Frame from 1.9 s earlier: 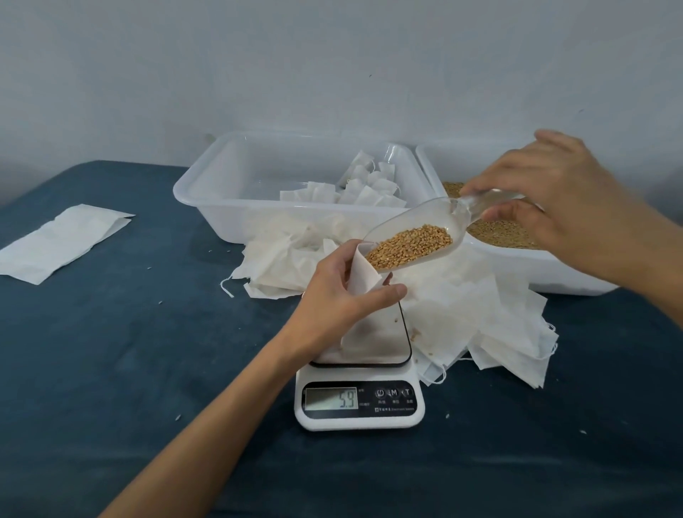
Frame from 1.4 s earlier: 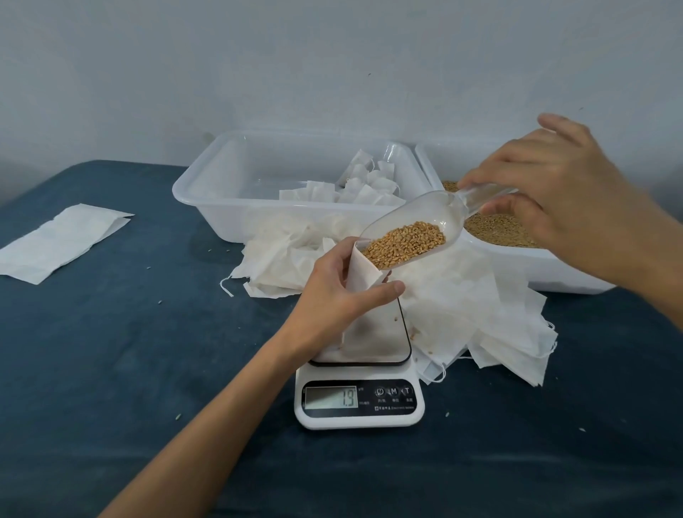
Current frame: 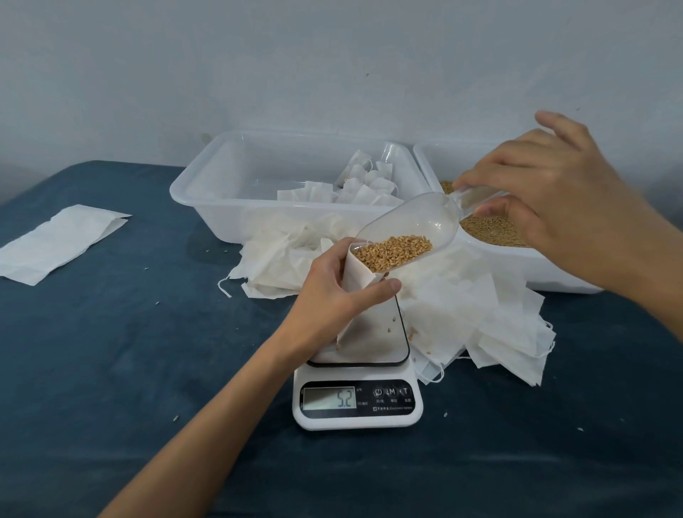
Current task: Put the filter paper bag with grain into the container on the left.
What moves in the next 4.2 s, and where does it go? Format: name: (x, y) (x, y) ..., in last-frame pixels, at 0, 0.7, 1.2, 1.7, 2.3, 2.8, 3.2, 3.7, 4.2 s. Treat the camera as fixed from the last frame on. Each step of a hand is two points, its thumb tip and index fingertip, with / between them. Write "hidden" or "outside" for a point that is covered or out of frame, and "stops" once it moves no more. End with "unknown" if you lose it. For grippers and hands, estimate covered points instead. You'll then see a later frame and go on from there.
right hand: (489, 198)/(467, 185) (484, 197)/(466, 180) (486, 196)/(465, 176) (486, 190)/(468, 173) (484, 191)/(468, 173) (482, 190)/(464, 174) (483, 190)/(464, 175) (480, 191)/(463, 173) (471, 230)/(458, 212)

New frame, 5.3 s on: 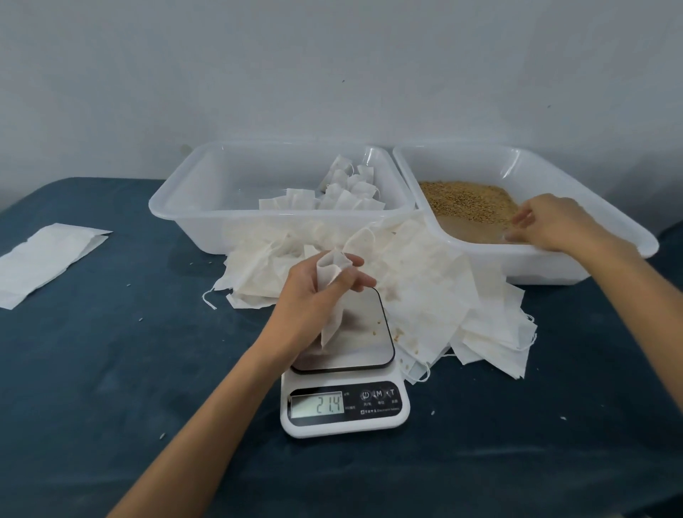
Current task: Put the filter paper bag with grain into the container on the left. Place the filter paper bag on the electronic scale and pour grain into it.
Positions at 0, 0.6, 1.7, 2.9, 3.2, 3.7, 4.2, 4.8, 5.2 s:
clear plastic scoop: (475, 230) (491, 215) stops
white filter paper bag: (332, 290) (248, 160) (229, 203) stops
white filter paper bag: hidden hidden (429, 278) (387, 247) (384, 252) (385, 249) (385, 261) (380, 240) (381, 239)
left hand: (353, 268)/(361, 273) (242, 123)/(262, 129) (423, 283)/(433, 273) (376, 233)/(366, 236) (379, 243)/(375, 251) (393, 254)/(391, 257) (366, 246)/(367, 237) (352, 230)/(356, 237) (351, 233)/(352, 219)
right hand: (503, 238)/(514, 226) (450, 200)/(446, 200) (470, 194)/(459, 197) (392, 237)/(412, 252) (394, 241)/(400, 236) (386, 240)/(389, 255) (404, 231)/(411, 238) (411, 226)/(407, 241) (410, 228)/(404, 227)

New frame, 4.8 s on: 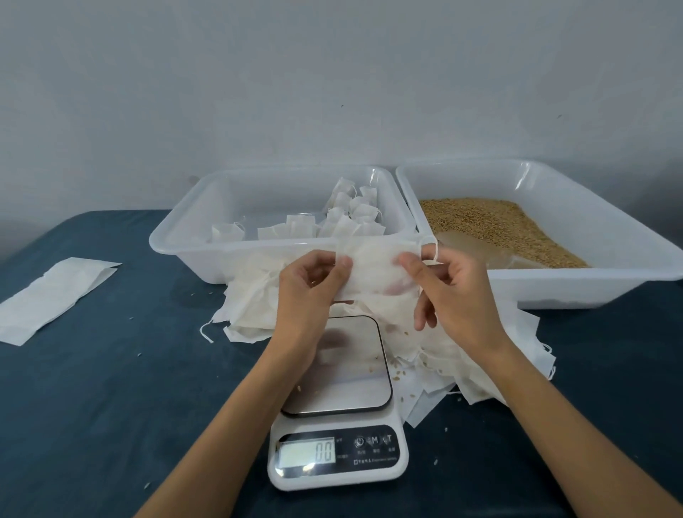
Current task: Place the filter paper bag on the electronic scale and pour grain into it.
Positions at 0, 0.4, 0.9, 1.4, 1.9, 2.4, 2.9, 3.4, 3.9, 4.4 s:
clear plastic scoop: (480, 251) (480, 251) (480, 251) (478, 251) (487, 249) (501, 233) (440, 241) (410, 256) (409, 255) (405, 257)
white filter paper bag: (376, 268) (376, 268) (375, 287) (356, 277) (358, 277) (356, 277) (355, 288) (344, 299) (351, 306) (352, 309)
left hand: (346, 259)/(350, 265) (345, 262)/(346, 248) (394, 304)/(395, 264) (394, 286)/(374, 281) (395, 288)/(376, 280) (393, 288)/(377, 275) (395, 296)/(384, 278) (381, 313)/(369, 294) (387, 315)/(380, 293) (389, 319)/(380, 295)
right hand: (406, 255)/(404, 269) (403, 257)/(398, 256) (383, 259)/(369, 272) (508, 270)/(510, 267) (510, 259)/(514, 246) (538, 250)/(532, 242) (481, 251)/(466, 235) (459, 254)/(440, 228) (466, 235)/(441, 215) (469, 234)/(441, 215)

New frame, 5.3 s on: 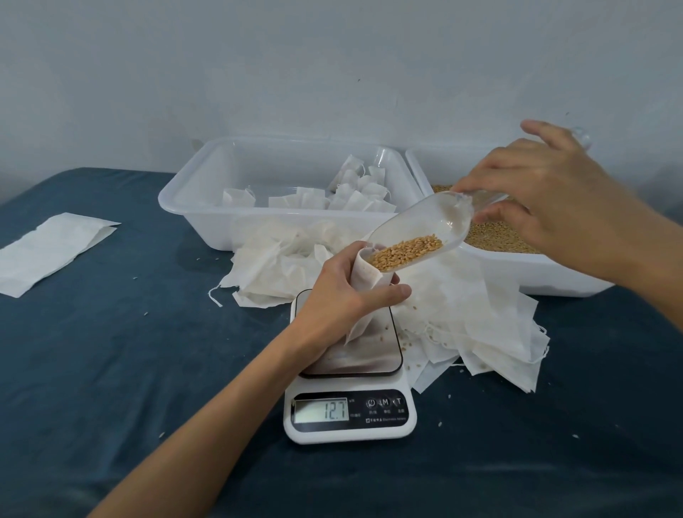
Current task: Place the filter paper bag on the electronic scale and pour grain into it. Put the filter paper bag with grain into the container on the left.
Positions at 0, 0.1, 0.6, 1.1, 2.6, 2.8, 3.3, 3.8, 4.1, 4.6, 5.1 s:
clear plastic scoop: (429, 229) (429, 229) (427, 228) (426, 226) (507, 234) stops
white filter paper bag: (367, 280) (367, 280) (366, 280) (364, 279) (306, 186) (260, 148) (235, 200) stops
white filter paper bag: hidden hidden hidden hidden hidden hidden hidden hidden (427, 260) (406, 240) (406, 233)
left hand: (406, 292)/(393, 257) (406, 291)/(393, 256) (404, 290)/(392, 257) (402, 285)/(388, 254) (299, 152)/(319, 159) (253, 128)/(273, 133) (245, 191)/(243, 195) (379, 250)/(376, 253) (384, 262)/(441, 239) (387, 228)/(380, 246) (381, 265)/(385, 268)
right hand: (489, 211)/(464, 193) (489, 211)/(465, 192) (489, 208)/(464, 190) (488, 203)/(463, 184) (490, 183)/(487, 189) (471, 184)/(457, 197) (473, 193)/(458, 202) (488, 186)/(467, 198) (495, 184)/(471, 196) (467, 193)/(458, 195) (409, 240)/(421, 220)

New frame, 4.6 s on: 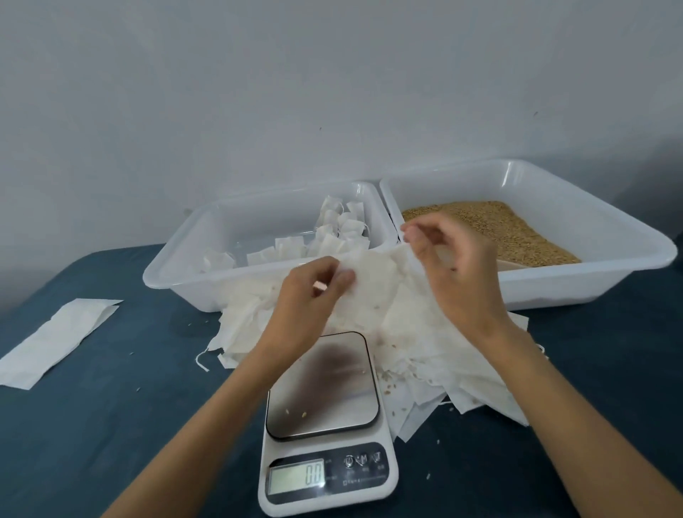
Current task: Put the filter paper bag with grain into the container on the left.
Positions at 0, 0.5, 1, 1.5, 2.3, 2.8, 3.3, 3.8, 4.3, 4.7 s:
white filter paper bag: (368, 280) (367, 273) (358, 285) (349, 288) (345, 311) (345, 296) (347, 293) (345, 291) (351, 279) (358, 276)
left hand: (347, 272)/(344, 290) (348, 310)/(352, 311) (338, 295)/(356, 312) (337, 294)/(328, 318) (339, 295)/(339, 316) (337, 294)/(341, 316) (335, 293)/(337, 284) (342, 303)/(330, 268) (318, 287)/(310, 276) (328, 294)/(319, 264)
right hand: (411, 228)/(406, 230) (370, 280)/(380, 258) (359, 287)/(371, 262) (371, 282)/(373, 258) (344, 297)/(356, 292) (361, 300)/(347, 296) (362, 293)/(352, 287) (369, 276)/(372, 281) (379, 267)/(383, 281) (388, 259)/(392, 274)

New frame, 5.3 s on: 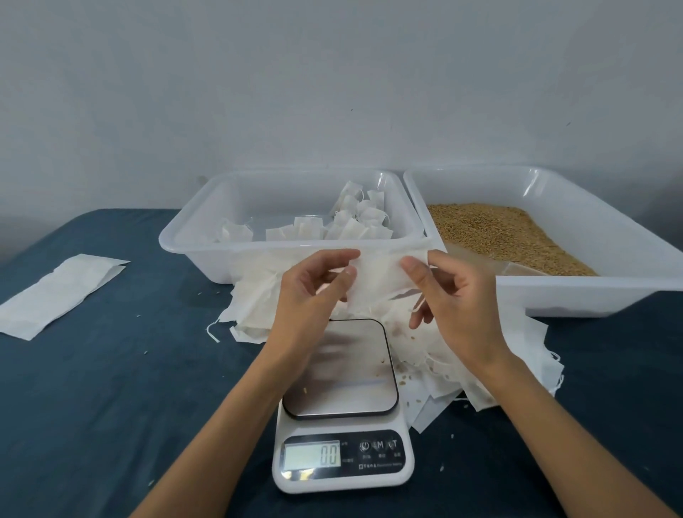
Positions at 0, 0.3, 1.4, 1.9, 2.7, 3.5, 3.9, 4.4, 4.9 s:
clear plastic scoop: (491, 264) (491, 264) (502, 242) (484, 255) (469, 227) (424, 253) (418, 253) stops
white filter paper bag: (384, 273) (379, 298) (360, 292) (358, 297) (361, 300) (364, 302) (361, 301) stops
left hand: (356, 270)/(358, 251) (392, 317)/(394, 274) (394, 305)/(386, 281) (394, 304)/(385, 279) (397, 307)/(392, 281) (401, 307)/(390, 279) (400, 307)/(386, 276) stops
right hand: (406, 261)/(426, 295) (388, 261)/(379, 285) (550, 242)/(543, 230) (517, 269)/(515, 258) (506, 247)/(491, 232) (479, 239)/(448, 218) (481, 234)/(450, 213) (484, 229)/(450, 204) (482, 225)/(449, 199)

